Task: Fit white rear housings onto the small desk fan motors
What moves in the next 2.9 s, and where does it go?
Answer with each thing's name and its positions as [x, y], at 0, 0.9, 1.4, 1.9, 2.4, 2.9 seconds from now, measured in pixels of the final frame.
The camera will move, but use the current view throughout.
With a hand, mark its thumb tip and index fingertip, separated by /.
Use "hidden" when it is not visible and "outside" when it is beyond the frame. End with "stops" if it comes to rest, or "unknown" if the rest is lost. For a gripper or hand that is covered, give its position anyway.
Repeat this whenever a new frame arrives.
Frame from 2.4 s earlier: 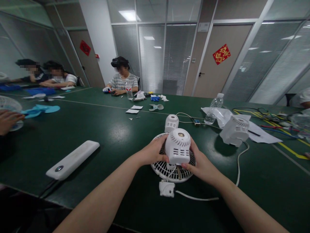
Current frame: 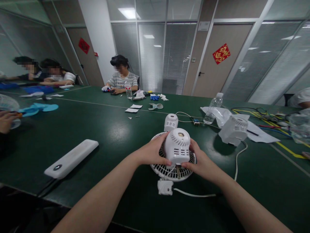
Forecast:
left hand: [170, 165]/[171, 131] [167, 164]/[170, 133] [167, 164]/[167, 128] [171, 163]/[170, 128] [168, 164]/[169, 128] [159, 136]/[160, 130]
right hand: [183, 163]/[185, 136] [183, 167]/[187, 134] [182, 166]/[191, 133] [181, 162]/[189, 134] [179, 164]/[190, 134] [177, 167]/[187, 136]

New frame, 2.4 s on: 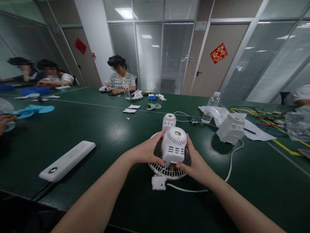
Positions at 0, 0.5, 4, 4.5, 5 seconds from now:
fan motor with white round grille: [169, 163] [167, 161] [273, 178] [273, 178] [234, 173]
white vented rear housing: [174, 144] [174, 146] [242, 118] stops
left hand: [165, 164]/[166, 128] [156, 136]/[158, 130] [148, 136]/[149, 131] stops
right hand: [176, 163]/[187, 133] [175, 167]/[184, 135] [271, 124]/[265, 127] unknown

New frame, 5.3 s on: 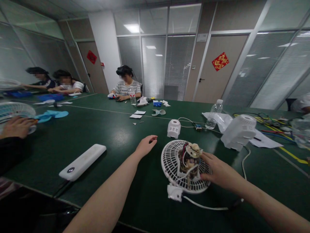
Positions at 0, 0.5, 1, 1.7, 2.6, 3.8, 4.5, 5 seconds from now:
fan motor with white round grille: [186, 165] [171, 156] [169, 154] [169, 154] [172, 160] [177, 156] stops
white vented rear housing: [174, 128] [174, 128] [173, 127] [193, 122] [174, 144] [180, 142] stops
left hand: [156, 140]/[157, 137] [158, 140]/[158, 136] [157, 139]/[157, 135] [157, 139]/[158, 135] [162, 140]/[164, 132] [173, 156]/[170, 136] [174, 156]/[170, 133] [173, 154]/[171, 136]
right hand: [200, 175]/[196, 154] [180, 154]/[177, 144] [177, 130]/[175, 125] [193, 124]/[201, 118] [179, 155]/[186, 134] [183, 159]/[192, 134] [187, 157]/[191, 135] [187, 158]/[190, 136]

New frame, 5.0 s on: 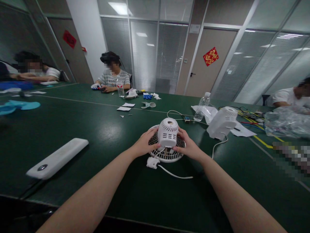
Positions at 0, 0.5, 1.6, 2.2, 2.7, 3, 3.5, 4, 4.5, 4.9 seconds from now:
left hand: [160, 144]/[159, 127] [160, 145]/[161, 128] [161, 145]/[160, 129] [160, 144]/[160, 130] [160, 144]/[160, 127] [161, 145]/[160, 126] [161, 146]/[161, 127] [162, 151]/[160, 126] [163, 148]/[160, 127] [162, 148]/[162, 129]

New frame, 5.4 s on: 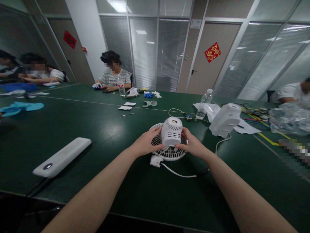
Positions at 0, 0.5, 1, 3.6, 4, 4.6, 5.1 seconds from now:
fan motor with white round grille: [169, 146] [168, 146] [164, 144] [245, 163] stops
white vented rear housing: [172, 131] [172, 132] [171, 132] [270, 149] [274, 138] [241, 94] [234, 105]
left hand: [163, 146]/[163, 128] [164, 146]/[164, 129] [147, 126]/[148, 125] [145, 132]/[145, 128] stops
right hand: [175, 145]/[178, 126] [176, 146]/[178, 127] [172, 151]/[179, 124] [268, 149]/[296, 134] [277, 137]/[293, 127] [238, 93]/[252, 83] [229, 103]/[246, 96]

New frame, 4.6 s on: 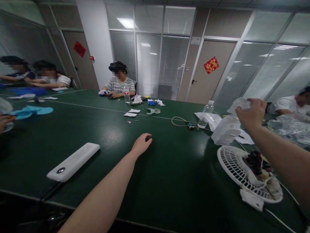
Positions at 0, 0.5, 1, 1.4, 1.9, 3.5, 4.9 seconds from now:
fan motor with white round grille: [251, 172] [251, 172] [251, 172] [251, 172] [251, 172] [210, 162] [169, 156]
white vented rear housing: [241, 107] [235, 117] [220, 115] [211, 113] [178, 109] [174, 108] [173, 109]
stack of white rear housings: [225, 131] [225, 131] [211, 128] [203, 126] [174, 123] [170, 122] [170, 122]
right hand: [237, 107]/[250, 99] [230, 115]/[245, 110] unknown

